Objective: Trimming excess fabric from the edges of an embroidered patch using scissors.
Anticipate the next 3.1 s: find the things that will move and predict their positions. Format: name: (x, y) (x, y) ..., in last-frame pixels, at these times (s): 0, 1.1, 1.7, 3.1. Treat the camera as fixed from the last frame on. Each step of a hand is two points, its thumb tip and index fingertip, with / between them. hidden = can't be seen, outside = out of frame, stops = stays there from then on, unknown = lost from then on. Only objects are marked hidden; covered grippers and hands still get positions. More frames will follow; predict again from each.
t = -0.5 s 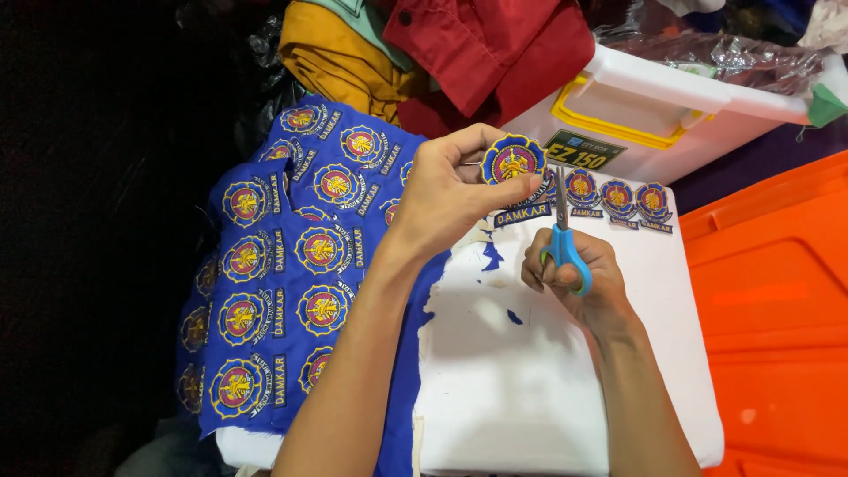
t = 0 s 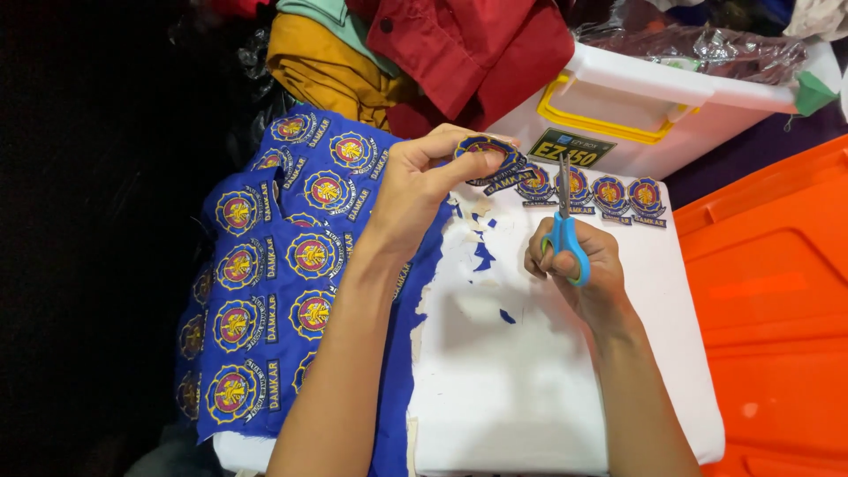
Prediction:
embroidered DAMKAR patch: (494, 163) (503, 164) (504, 177) (472, 181)
blue-handled scissors: (564, 225) (545, 236) (541, 241) (532, 247)
left hand: (509, 162)/(507, 143) (529, 165)/(513, 146) (523, 173)/(515, 164) (498, 179)/(470, 184)
right hand: (561, 259)/(543, 264) (529, 262)/(540, 268) (521, 265)/(542, 271) (522, 283)/(552, 281)

